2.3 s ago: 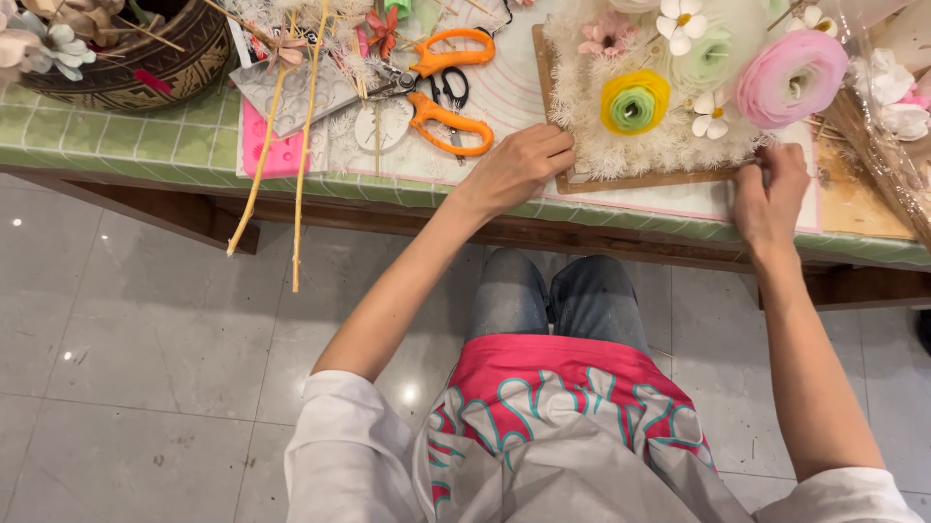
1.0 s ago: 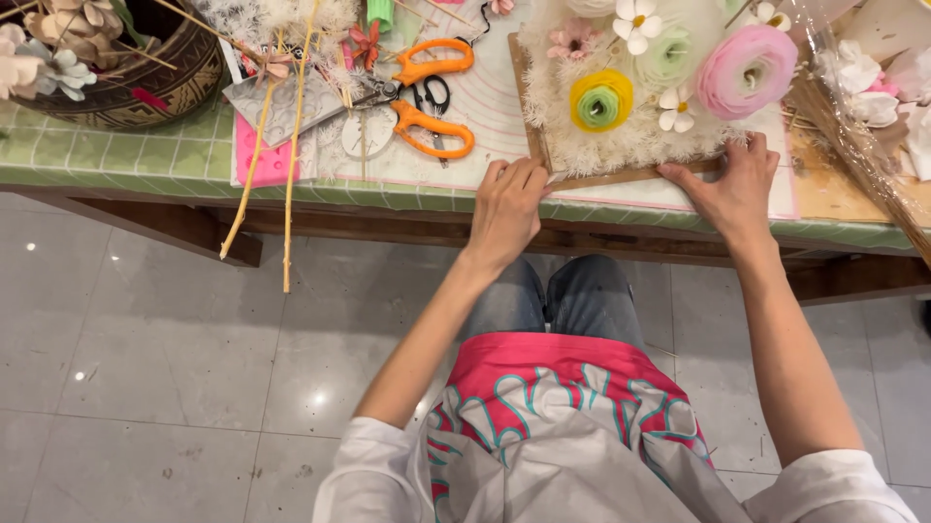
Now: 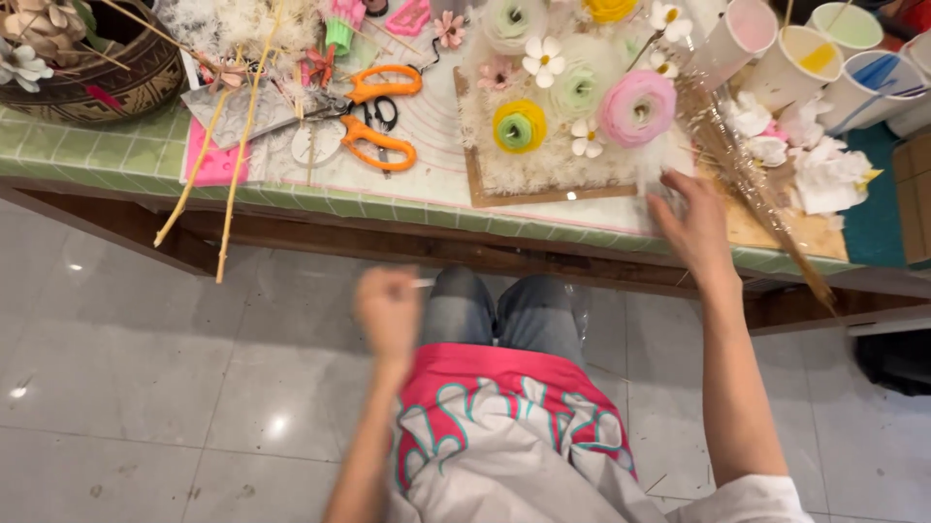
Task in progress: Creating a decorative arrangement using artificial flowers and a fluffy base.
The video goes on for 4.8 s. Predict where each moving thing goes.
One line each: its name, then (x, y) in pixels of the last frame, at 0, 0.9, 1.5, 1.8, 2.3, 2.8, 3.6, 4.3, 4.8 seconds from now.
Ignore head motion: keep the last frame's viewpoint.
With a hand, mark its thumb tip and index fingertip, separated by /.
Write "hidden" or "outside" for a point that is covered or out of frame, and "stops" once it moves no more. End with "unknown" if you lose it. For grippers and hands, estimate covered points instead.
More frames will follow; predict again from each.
flower arrangement on fluffy square board: (560, 90) (567, 92) (548, 108) (532, 112) (525, 115) (525, 112) (525, 104) stops
left hand: (412, 275)/(404, 288) (385, 260)/(378, 262) (579, 232)/(577, 227) (559, 225)/(547, 226) (560, 222)/(545, 226) (558, 221)/(540, 225) (560, 220)/(548, 229) (557, 220)/(540, 233) (558, 219)/(535, 230)
right hand: (640, 202)/(657, 176) (620, 196)/(643, 194) (592, 233)/(596, 225) (573, 230)/(586, 221) (568, 222)/(579, 208) (569, 219)/(577, 208) (574, 215)/(575, 212) (572, 214)/(572, 221) (579, 210)/(572, 216)

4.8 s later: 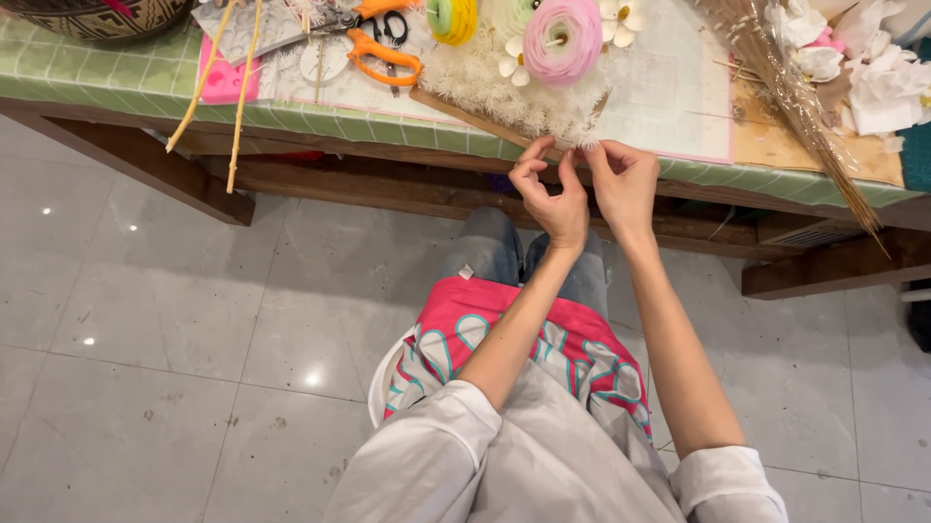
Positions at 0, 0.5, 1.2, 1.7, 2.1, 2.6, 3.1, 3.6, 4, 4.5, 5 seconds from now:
flower arrangement on fluffy square board: (534, 32) (539, 32) (538, 30) (543, 33) (539, 35) (536, 37) (538, 37) (542, 35) (546, 34) (553, 37) (561, 39)
left hand: (568, 153)/(544, 163) (570, 149)/(550, 162) (554, 143)/(545, 145) (557, 148)/(555, 149) (566, 155)/(560, 156) (554, 156)/(542, 164) (553, 161)/(548, 165) (576, 171)/(563, 176) (592, 169)/(575, 182) (590, 179)/(585, 178) (604, 172)/(609, 166)
right hand: (591, 144)/(584, 152) (583, 152)/(586, 141) (581, 155)/(585, 142) (577, 169)/(581, 161) (580, 165)/(577, 150) (581, 165)/(585, 157) (585, 170)/(591, 154) (596, 164)/(599, 149) (596, 160)/(593, 156) (613, 157)/(611, 153) (629, 158)/(634, 150)

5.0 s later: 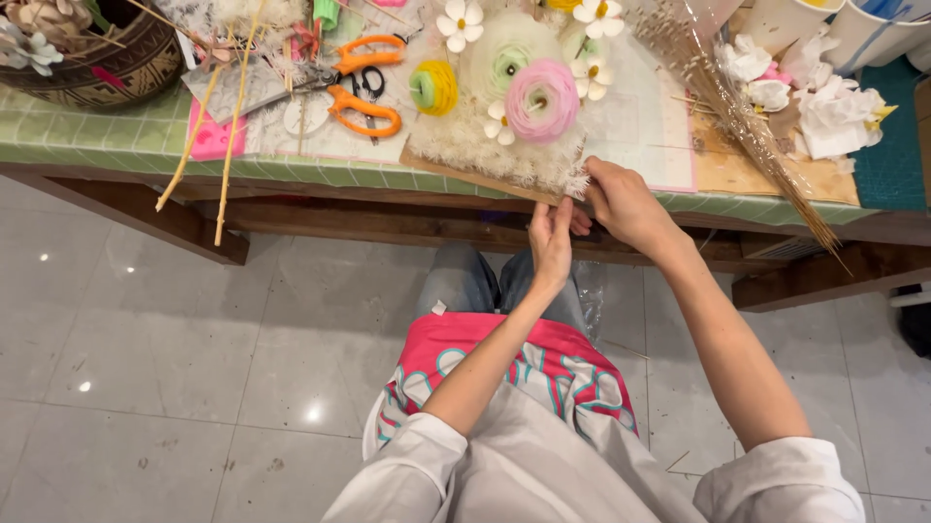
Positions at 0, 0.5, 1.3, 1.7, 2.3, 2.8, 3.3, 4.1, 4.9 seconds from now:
flower arrangement on fluffy square board: (515, 80) (504, 105) (506, 112) (510, 115) (549, 102) (541, 82) (526, 80) (539, 77) (524, 80)
left hand: (568, 200)/(574, 193) (541, 230)/(548, 227) (483, 240)/(457, 209) (487, 247)/(467, 210) (484, 171)/(435, 127) (449, 148)/(424, 125) (502, 148)/(508, 128) (503, 179)/(517, 169) (567, 207)/(565, 202)
right hand: (589, 187)/(593, 179) (686, 133)/(687, 130) (638, 73)/(622, 84) (649, 105)/(639, 119) (650, 177)/(639, 183) (641, 178)/(641, 157) (585, 174)/(592, 153) (650, 179)/(643, 177) (591, 170)/(592, 164)

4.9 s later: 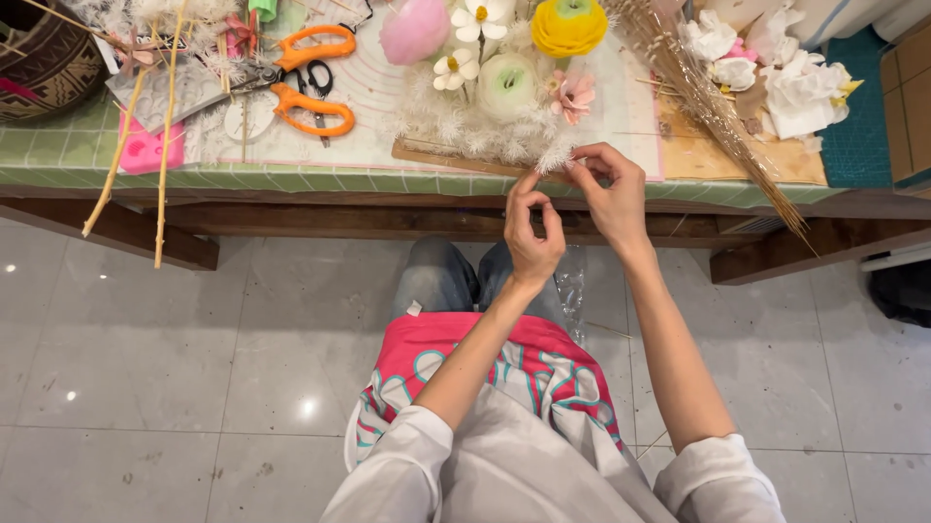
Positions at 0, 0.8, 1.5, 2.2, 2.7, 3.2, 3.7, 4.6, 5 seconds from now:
left hand: (547, 203)/(545, 198) (557, 204)/(552, 202) (560, 181)/(549, 196) (556, 177)/(543, 192) (556, 178)/(544, 192) (554, 176)/(543, 191) (554, 174)/(543, 187) (549, 173)/(549, 175) (553, 173)/(557, 172)

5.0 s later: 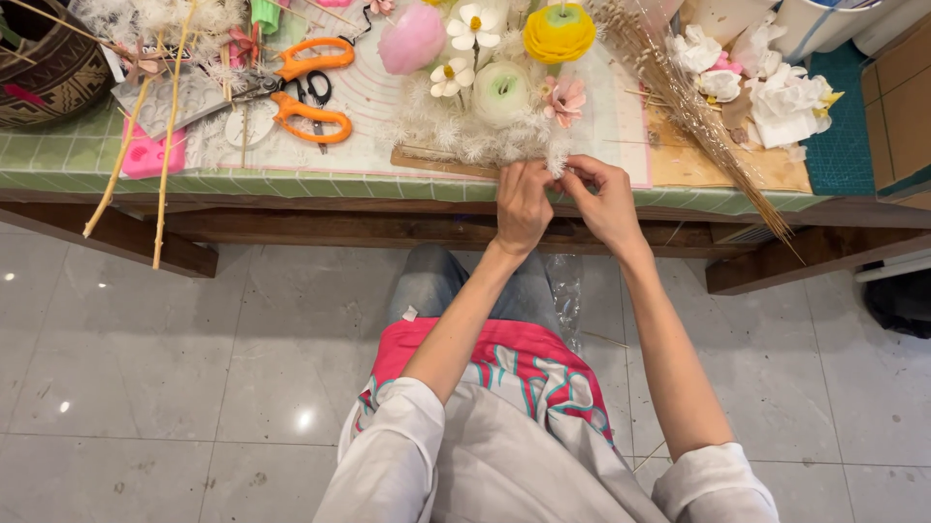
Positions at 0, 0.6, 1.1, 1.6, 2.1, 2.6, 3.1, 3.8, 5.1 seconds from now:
left hand: (542, 177)/(546, 176) (540, 191)/(532, 193) (542, 193)/(533, 198) (543, 195)/(536, 197) (543, 196)/(536, 198) (545, 198)/(535, 195) (541, 189)/(532, 189) (547, 181)/(539, 190) (551, 178)/(551, 182)

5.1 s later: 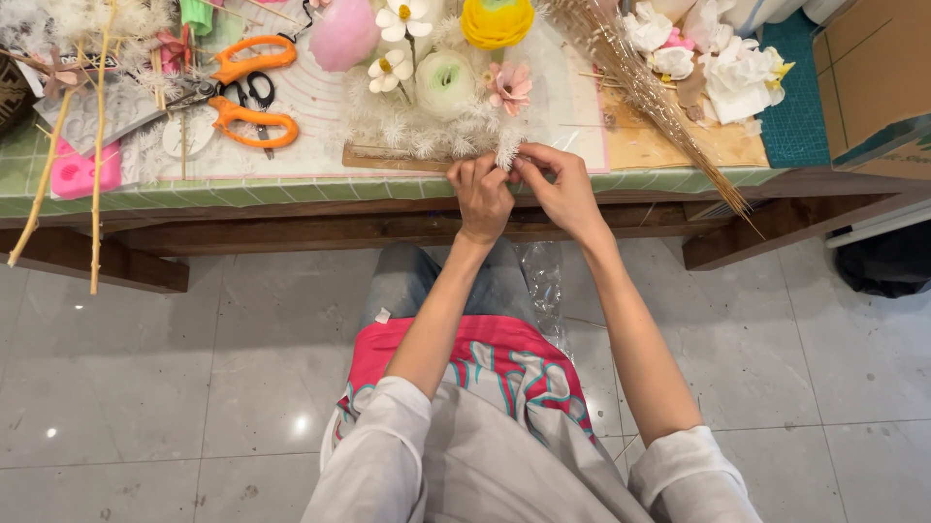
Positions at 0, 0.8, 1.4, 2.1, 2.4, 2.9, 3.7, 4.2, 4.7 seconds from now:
flower arrangement on fluffy square board: (436, 65) (433, 61) (429, 69) (417, 78) (420, 79) (422, 75) (419, 81) (423, 76) (435, 78)
left hand: (504, 164)/(502, 168) (503, 166)/(500, 167) (387, 163)/(351, 132) (444, 173)/(437, 169) (444, 174)/(441, 173) (450, 178)/(447, 170) (450, 179)/(444, 174) (473, 191)/(467, 187) (494, 193)/(494, 193)
right hand: (519, 162)/(513, 151) (517, 163)/(512, 153) (498, 169)/(495, 166) (476, 163)/(469, 158) (475, 169)/(467, 164) (475, 170)/(470, 164) (488, 190)/(475, 168) (485, 199)/(491, 162) (491, 201)/(494, 175)

